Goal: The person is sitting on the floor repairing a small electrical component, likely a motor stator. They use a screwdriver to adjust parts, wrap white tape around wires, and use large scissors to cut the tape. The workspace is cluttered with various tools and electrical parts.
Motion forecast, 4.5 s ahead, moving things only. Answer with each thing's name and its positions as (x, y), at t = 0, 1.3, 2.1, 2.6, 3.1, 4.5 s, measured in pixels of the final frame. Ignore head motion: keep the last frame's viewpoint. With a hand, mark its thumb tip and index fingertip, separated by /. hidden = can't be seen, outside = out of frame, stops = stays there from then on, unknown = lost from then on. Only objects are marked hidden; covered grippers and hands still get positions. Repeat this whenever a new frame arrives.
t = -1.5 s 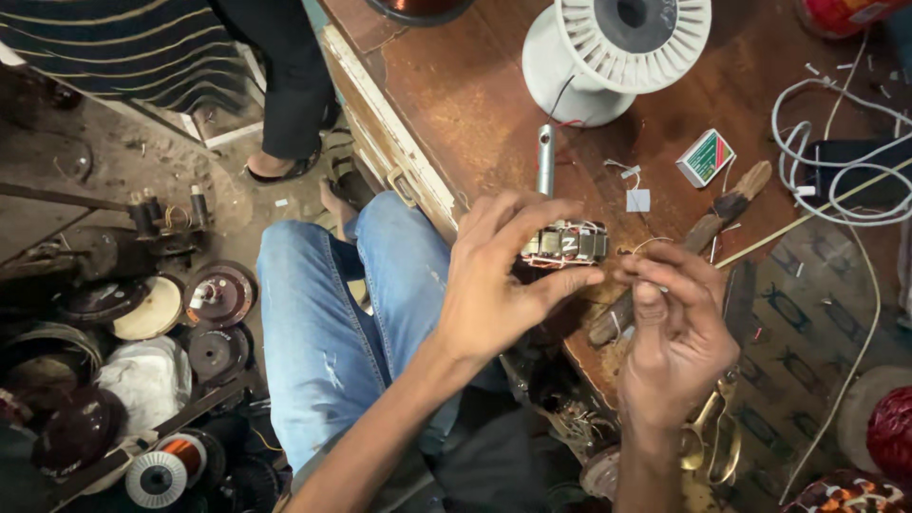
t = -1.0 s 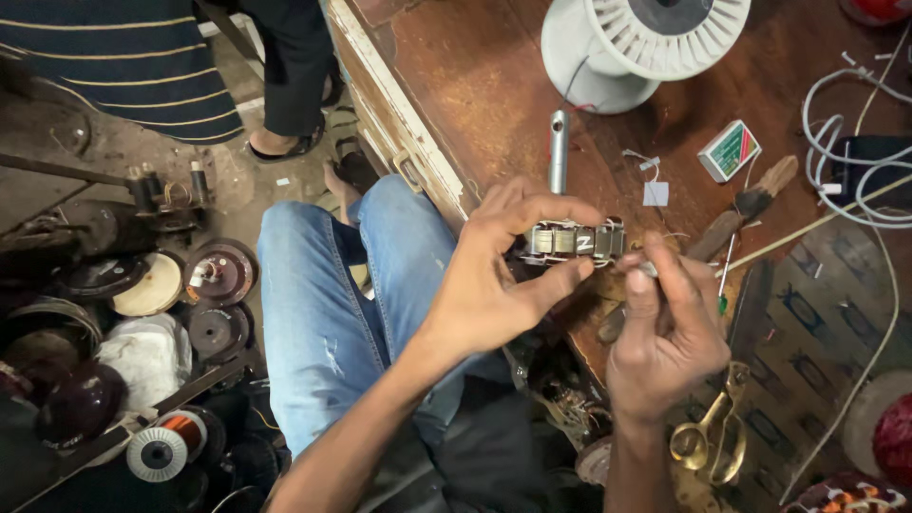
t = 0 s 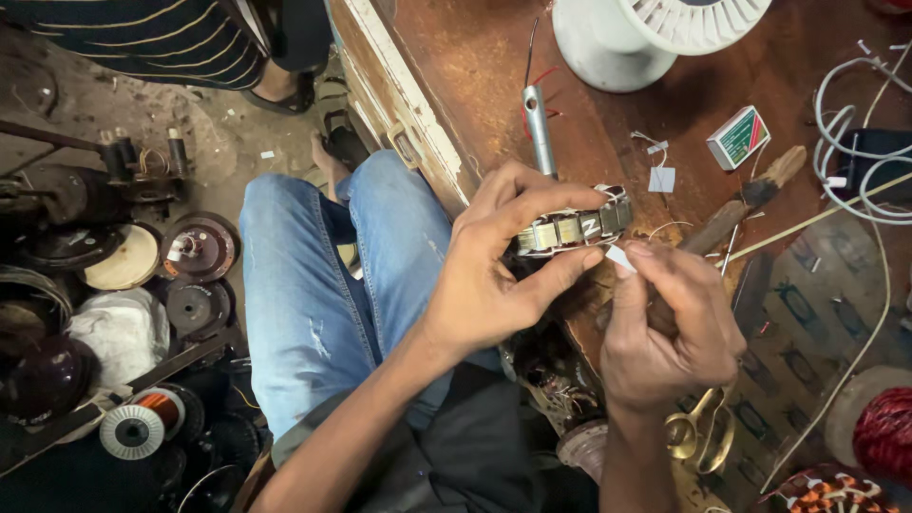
wound motor stator with metal shaft: (567, 228) (558, 233) (551, 238) (545, 241) stops
small white insulation paper piece: (620, 258) (596, 247) (588, 251) (582, 253) (579, 255) (619, 246)
left hand: (593, 260)/(589, 206) (585, 266)/(580, 210) (582, 266)/(575, 213) (571, 267)/(575, 212) (574, 268)/(577, 208) (556, 272)/(548, 216)
right hand: (625, 254)/(642, 248) (616, 255)/(609, 245) (620, 274)/(594, 256) (612, 275)/(585, 257) (596, 286)/(582, 263) (616, 254)/(643, 248)

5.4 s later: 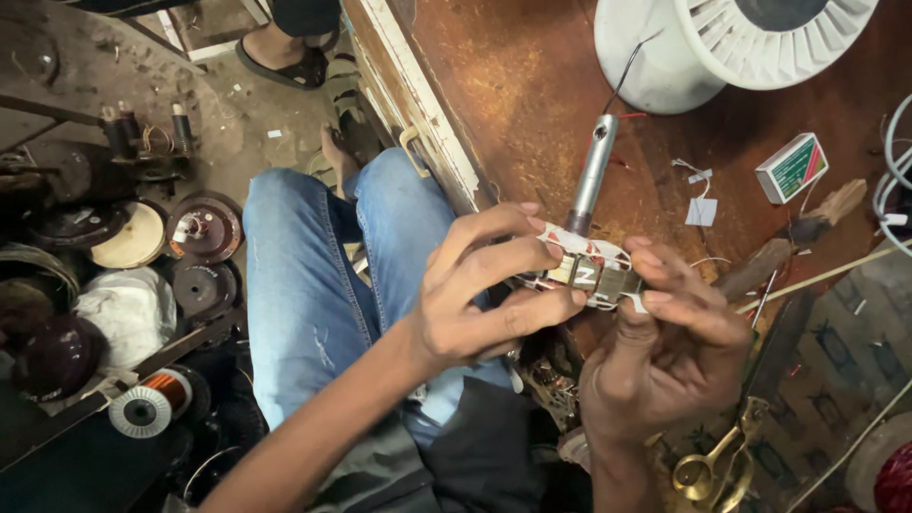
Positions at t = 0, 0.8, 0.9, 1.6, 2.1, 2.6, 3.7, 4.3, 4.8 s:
wound motor stator with metal shaft: (577, 269) (577, 265) (572, 264) (569, 268) (563, 273) (555, 274) stops
small white insulation paper piece: (636, 301) (635, 295) (632, 294) (644, 324) (604, 305) (594, 298) (594, 295) (594, 292) (601, 286)
left hand: (567, 297)/(580, 295) (580, 303)/(590, 235) (572, 301)/(574, 235) (588, 306)/(577, 246) (580, 310)/(568, 254) (577, 312)/(567, 252) (571, 314)/(565, 252) (569, 314)/(569, 248) (577, 315)/(578, 236)
right hand: (635, 298)/(666, 301) (634, 291)/(666, 295) (632, 293)/(665, 297) (645, 318)/(661, 328) (606, 306)/(607, 317) (599, 307)/(597, 302) (616, 331)/(592, 296) (588, 326)/(594, 301) (595, 306)/(595, 293)

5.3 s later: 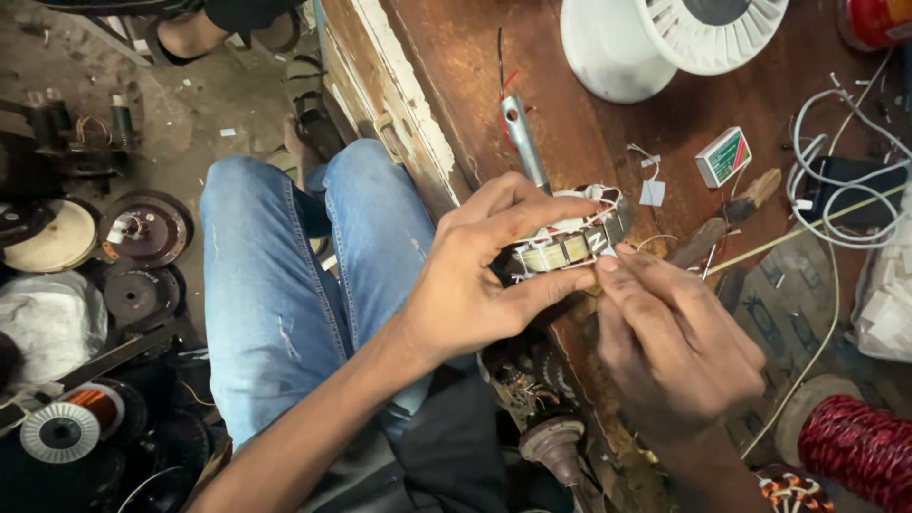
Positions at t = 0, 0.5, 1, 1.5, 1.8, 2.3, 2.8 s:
small white insulation paper piece: (607, 252) (609, 256) (603, 257) (604, 257) (635, 294) (620, 284) (604, 275)
right hand: (613, 269)/(614, 256) (613, 270)/(603, 249) (603, 262)/(607, 259) (611, 272)/(606, 262) (631, 292)/(653, 287) (636, 277)/(650, 278) (603, 276)/(614, 285)

